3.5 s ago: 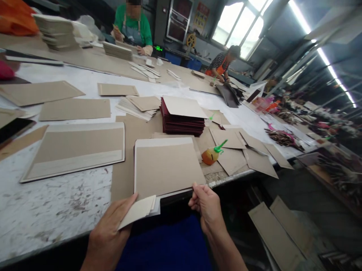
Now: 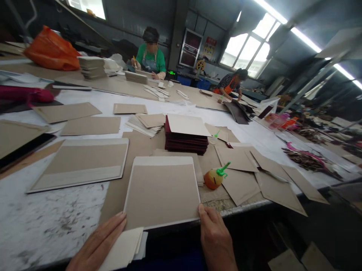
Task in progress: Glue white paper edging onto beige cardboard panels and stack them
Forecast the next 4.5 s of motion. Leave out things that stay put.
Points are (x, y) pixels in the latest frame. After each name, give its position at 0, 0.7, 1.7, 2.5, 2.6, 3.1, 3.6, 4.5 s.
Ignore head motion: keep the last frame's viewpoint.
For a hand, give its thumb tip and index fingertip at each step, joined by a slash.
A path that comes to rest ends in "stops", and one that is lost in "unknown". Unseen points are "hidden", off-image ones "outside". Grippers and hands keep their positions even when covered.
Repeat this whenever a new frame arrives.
bundle of white paper strips: (126, 248) (121, 253) (99, 257) outside outside outside outside (110, 265)
glue bottle with green nozzle: (214, 178) (214, 178) (214, 178) (214, 178) (214, 178) (212, 194) (174, 223) (164, 228)
left hand: (112, 255)/(125, 226) (112, 255)/(124, 228) (114, 262)/outside unknown
right hand: (203, 217)/(196, 207) (205, 205)/(201, 197) (113, 267)/(119, 266) (199, 211)/(197, 215) (216, 192)/(219, 191) (204, 198)/(208, 182) (173, 236)/(158, 212) (157, 236)/(150, 223)

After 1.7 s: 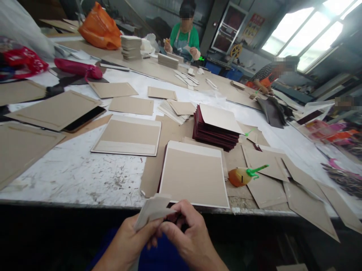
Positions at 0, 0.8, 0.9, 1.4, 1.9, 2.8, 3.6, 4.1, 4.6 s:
bundle of white paper strips: (152, 212) (154, 224) (154, 225) (155, 233) (156, 228) (158, 220) stops
glue bottle with green nozzle: (240, 177) (240, 177) (240, 177) (242, 191) (209, 205) (202, 206) (204, 208) (214, 211) (219, 210)
right hand: (164, 222)/(167, 223) (232, 202)/(226, 205) (248, 189)/(248, 189) (235, 192)/(241, 179) (211, 215)/(199, 193) (199, 211)/(192, 199) (201, 208)/(194, 199) (214, 215)/(205, 204) (220, 213)/(210, 203)

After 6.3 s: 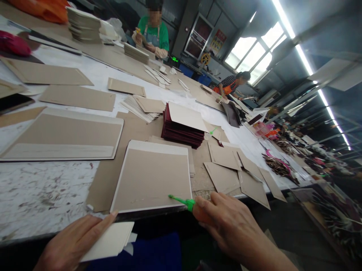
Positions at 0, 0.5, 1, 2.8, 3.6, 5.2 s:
bundle of white paper strips: (111, 241) (111, 241) hidden hidden (104, 244) hidden
glue bottle with green nozzle: (203, 211) (211, 213) (208, 176) (204, 177) stops
single white paper strip: hidden hidden hidden (141, 198) (145, 196) (153, 198)
right hand: (206, 218)/(196, 205) (213, 220)/(204, 205) (205, 178)/(210, 170) (144, 190)/(151, 201) (135, 189)/(142, 192) (183, 192)/(189, 193)

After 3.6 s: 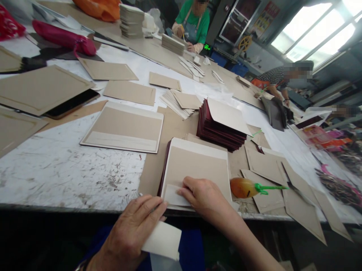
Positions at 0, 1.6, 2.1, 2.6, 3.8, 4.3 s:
beige cardboard panel: (197, 173) (197, 173) (197, 173) (199, 181) (173, 169) (108, 131)
white-lined maroon cover: (197, 172) (197, 172) (197, 172) (199, 181) (173, 169) (108, 131)
bundle of white paper strips: (162, 241) hidden hidden (154, 220) (79, 194) outside
single white paper strip: (189, 199) (197, 203) (199, 201) (203, 203) (169, 197) (103, 146)
right hand: (180, 190)/(185, 193) (225, 201)/(231, 205) (225, 203)/(232, 205) (240, 207)/(230, 204) (220, 194)/(223, 192) (153, 142)/(157, 143)

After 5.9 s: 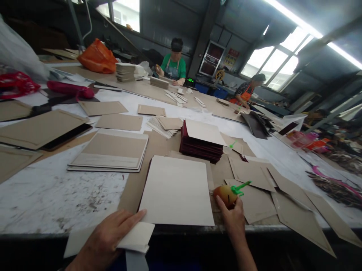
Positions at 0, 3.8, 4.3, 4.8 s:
beige cardboard panel: (14, 161) outside outside hidden

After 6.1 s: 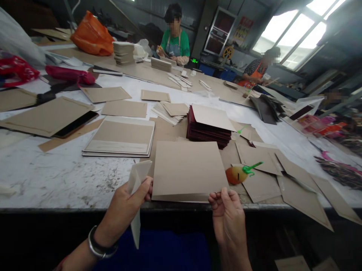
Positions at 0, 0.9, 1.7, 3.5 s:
bundle of white paper strips: (137, 188) (144, 182) (145, 185) hidden
beige cardboard panel: (188, 169) (187, 174) (186, 176) (183, 178)
left hand: (154, 179)/(153, 187) (157, 182)/(154, 183) (158, 186)/(154, 186) unknown
right hand: (221, 187)/(224, 191) (216, 197)/(223, 214) (218, 195)/(224, 211) (219, 197)/(221, 209)

